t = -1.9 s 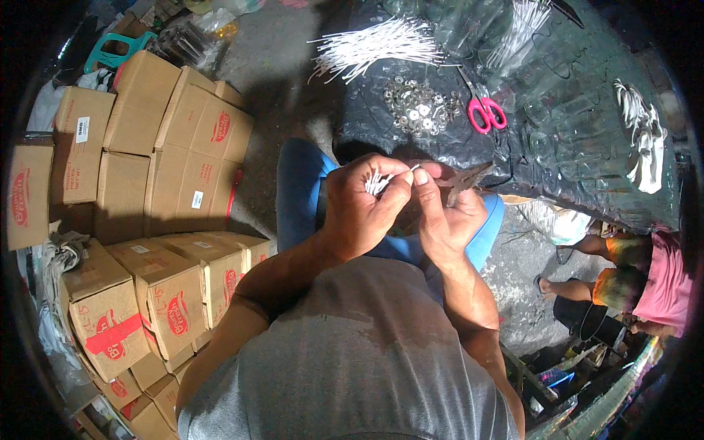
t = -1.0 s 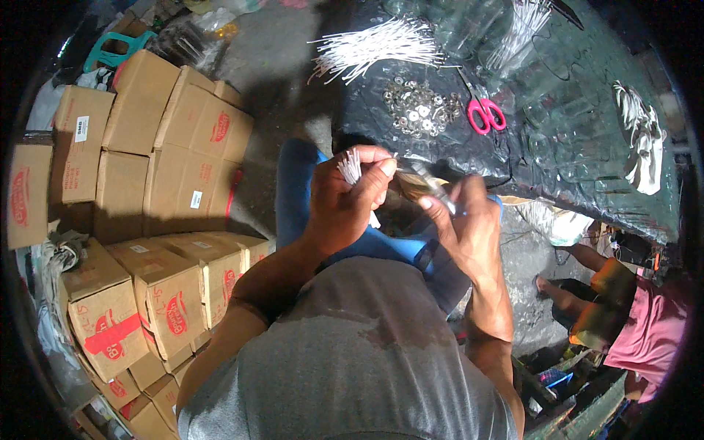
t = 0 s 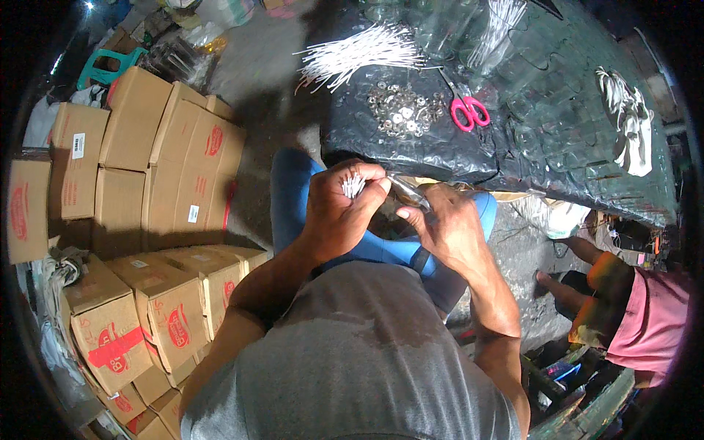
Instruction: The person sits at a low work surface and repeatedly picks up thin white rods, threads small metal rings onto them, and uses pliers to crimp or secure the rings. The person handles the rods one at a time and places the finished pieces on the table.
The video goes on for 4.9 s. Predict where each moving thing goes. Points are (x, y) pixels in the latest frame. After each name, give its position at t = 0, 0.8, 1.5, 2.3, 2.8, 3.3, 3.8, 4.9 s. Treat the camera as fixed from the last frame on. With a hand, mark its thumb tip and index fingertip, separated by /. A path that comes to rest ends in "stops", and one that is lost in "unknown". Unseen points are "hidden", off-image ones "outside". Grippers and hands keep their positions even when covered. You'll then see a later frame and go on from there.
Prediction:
metal pliers: (409, 191) (459, 143) (439, 95) (439, 186) (428, 194) (455, 176) (449, 179) (445, 186)
bundle of thin white rods: (352, 187) (302, 163) (325, 189) (383, 212) (387, 213) (370, 205) stops
left hand: (383, 183)/(385, 181) (326, 150)/(326, 142) (338, 172)/(343, 157) (406, 215)/(418, 213) (406, 224)/(414, 218) (399, 204)/(402, 205) (397, 202)/(405, 213) (393, 202)/(402, 209)
right hand: (402, 215)/(426, 197) (463, 164)/(474, 158) (456, 108)/(458, 97) (417, 206)/(418, 200) (412, 214)/(413, 209) (422, 194)/(418, 188) (416, 197)/(412, 193) (410, 200)/(407, 194)

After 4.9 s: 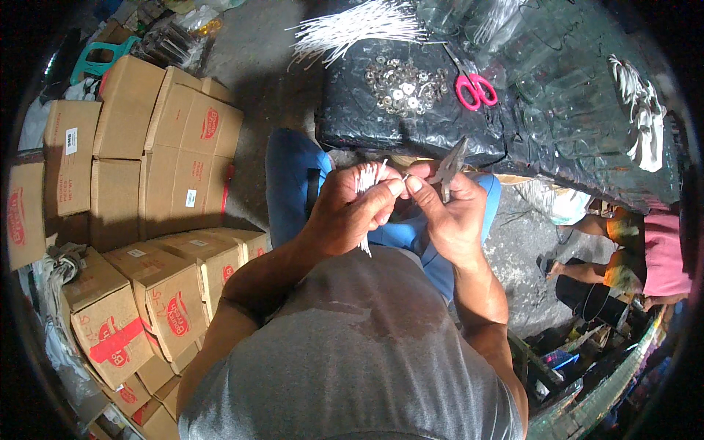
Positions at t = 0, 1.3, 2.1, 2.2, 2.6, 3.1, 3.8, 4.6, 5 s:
metal pliers: (449, 168) (411, 177) (407, 182) (406, 181) (434, 171) (472, 86) (445, 55) (466, 156) (458, 158)
bundle of thin white rods: (366, 183) (349, 176) (350, 174) (349, 175) (326, 186) (283, 44) (382, 212) (378, 181) (376, 177)
thin white rod: (404, 178) hidden hidden hidden (384, 169) (312, 37) hidden hidden hidden
small metal ring: (406, 176) hidden hidden hidden (418, 156) hidden hidden hidden hidden
left hand: (393, 184)/(403, 192) (379, 170)/(385, 176) (381, 175)/(381, 179) (381, 176)/(381, 180) (346, 183)/(352, 183) (312, 47)/(302, 41) (394, 208)/(406, 202) (400, 184)/(407, 187) (399, 183)/(407, 188)
right hand: (411, 183)/(408, 176) (410, 199)/(438, 200) (397, 204)/(423, 181) (395, 205)/(422, 183) (410, 187)/(435, 178) (481, 117)/(487, 105) (460, 80)/(465, 69) (424, 170)/(421, 167) (415, 174)/(413, 168)

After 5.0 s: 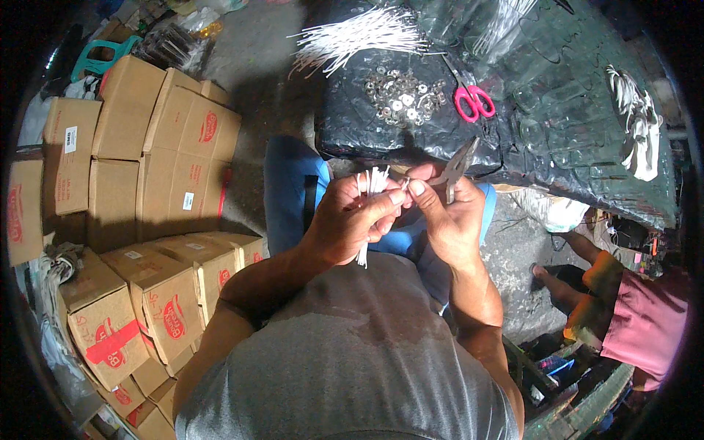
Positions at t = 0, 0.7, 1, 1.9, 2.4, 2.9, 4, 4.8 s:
metal pliers: (454, 169) (419, 196) (413, 186) (406, 189) (406, 196) (447, 164) (316, 164) (383, 186)
bundle of thin white rods: (374, 187) (349, 176) (353, 175) (362, 178) (364, 186) (295, 165) (252, 104) (282, 161)
thin white rod: (404, 186) (380, 165) (383, 166) hidden hidden (374, 153) hidden (340, 173)
small metal ring: (406, 183) (380, 166) (384, 167) hidden hidden hidden hidden hidden
left hand: (396, 193)/(404, 197) (376, 174)/(378, 174) (379, 175)/(382, 176) (381, 185)/(384, 191) (381, 192)/(384, 197) (318, 167)/(320, 166) (254, 61)/(279, 64) (309, 136)/(317, 135)
right hand: (412, 184)/(410, 179) (418, 211)/(446, 213) (417, 207)/(441, 206) (400, 211)/(426, 200) (394, 215)/(422, 206) (448, 180)/(462, 168) (322, 181)/(329, 170) (357, 206)/(360, 206)

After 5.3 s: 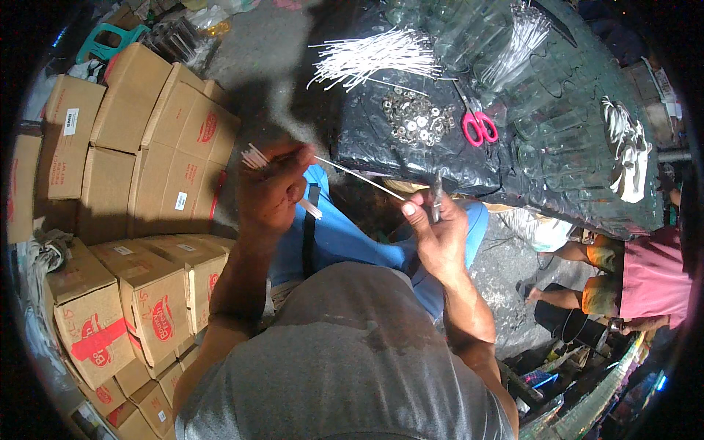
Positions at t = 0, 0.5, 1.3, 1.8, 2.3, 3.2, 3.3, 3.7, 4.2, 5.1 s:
metal pliers: (436, 198) (383, 248) (398, 74) (389, 75) (439, 139) (439, 184) (436, 190) (421, 207) (431, 195) (406, 209)
bundle of thin white rods: (273, 175) (347, 228) (320, 198) (320, 196) (326, 189) (343, 193) (343, 192) (344, 190) (330, 188) (342, 192)
thin white rod: (359, 177) (374, 234) (342, 228) (357, 198) (375, 190) (392, 191) (392, 191) (337, 257) (345, 230) (369, 209)
left hand: (301, 156)/(305, 148) (357, 235)/(366, 226) (350, 213)/(348, 209) (351, 207)/(351, 200) (366, 197)/(369, 193) (383, 202)/(387, 200) (382, 202)/(386, 200) (378, 203)/(380, 203) (372, 197)/(374, 180) (372, 196)/(378, 189)
right hand: (407, 202)/(413, 207) (410, 245)/(405, 229) (412, 87)/(414, 76) (405, 86)/(412, 77) (405, 156)/(408, 151) (401, 194)/(401, 186) (400, 196)/(402, 188) (397, 201)/(401, 189) (417, 207)/(438, 215) (398, 232)/(418, 217)

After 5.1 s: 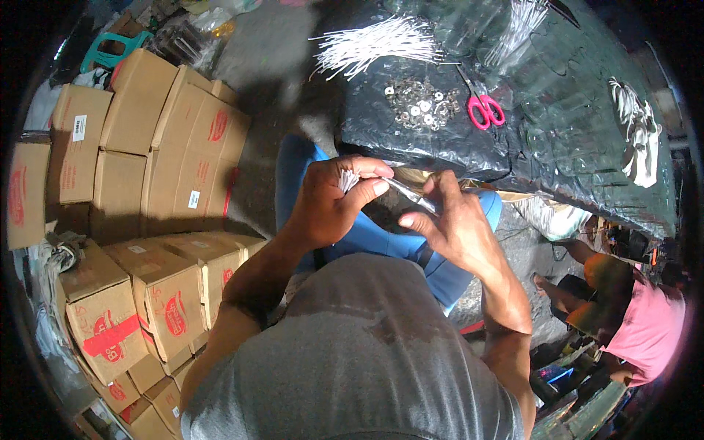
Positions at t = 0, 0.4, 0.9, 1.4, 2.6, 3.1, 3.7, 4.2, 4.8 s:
metal pliers: (414, 196) (421, 191) (471, 101) (452, 84) (464, 158) (458, 167) (436, 189) (428, 185) (422, 184)
bundle of thin white rods: (348, 180) (353, 199) outside (356, 176) (383, 176) (382, 175) (370, 176) stops
thin white rod: (375, 197) (386, 187) hidden hidden hidden hidden hidden hidden hidden
thin white rod: hidden hidden hidden hidden (415, 172) (411, 171) (403, 173) (398, 162) hidden
small metal ring: hidden hidden hidden hidden (423, 168) (418, 169) (408, 166) (400, 164) hidden
left hand: (379, 183)/(384, 176) (372, 199)/(376, 186) (369, 20)/(357, 5) (375, 166)/(384, 168) (403, 178)/(408, 184) (400, 177)/(403, 186) (396, 177)/(399, 182) (391, 167)/(398, 170) (391, 174)/(397, 173)
right hand: (406, 219)/(427, 204) (413, 209)/(424, 192) (481, 124)/(481, 108) (467, 93)/(468, 83) (425, 172)/(422, 161) (420, 175)/(422, 168) (411, 179)/(415, 168) (422, 204)/(454, 212) (415, 206)/(444, 198)

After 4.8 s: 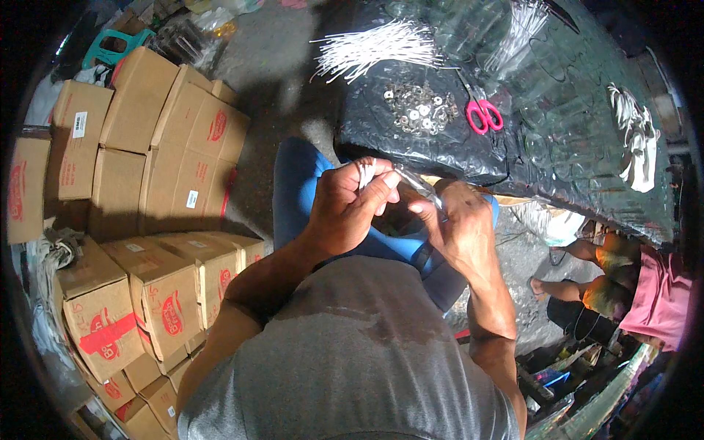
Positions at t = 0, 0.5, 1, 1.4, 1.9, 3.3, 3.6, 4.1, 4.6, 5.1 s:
metal pliers: (420, 187) (416, 189) (478, 125) (414, 71) (429, 75) (460, 146) (458, 158) (455, 161) (450, 164) (435, 178)
bundle of thin white rods: (365, 175) (370, 184) (300, 102) (318, 64) (350, 176) (382, 167) (386, 169) (384, 171) (377, 172) (364, 171)
small metal ring: hidden hidden hidden hidden hidden (422, 155) (418, 161) (417, 167) (412, 170) (397, 153)
left hand: (390, 176)/(395, 176) (389, 186)/(393, 183) (319, 96)/(320, 90) (338, 59)/(332, 60) (368, 168)/(382, 164) (402, 171)/(404, 177) (406, 175)/(410, 178) (403, 179)/(409, 185) (401, 176)/(405, 184) (391, 163)/(398, 167)
right hand: (413, 209)/(442, 202) (404, 206)/(428, 202) (486, 157)/(492, 136) (442, 93)/(425, 70) (437, 92)/(438, 86) (428, 161)/(426, 159) (425, 166)/(423, 163) (422, 171)/(422, 168) (415, 173)/(416, 171) (432, 196)/(455, 199)

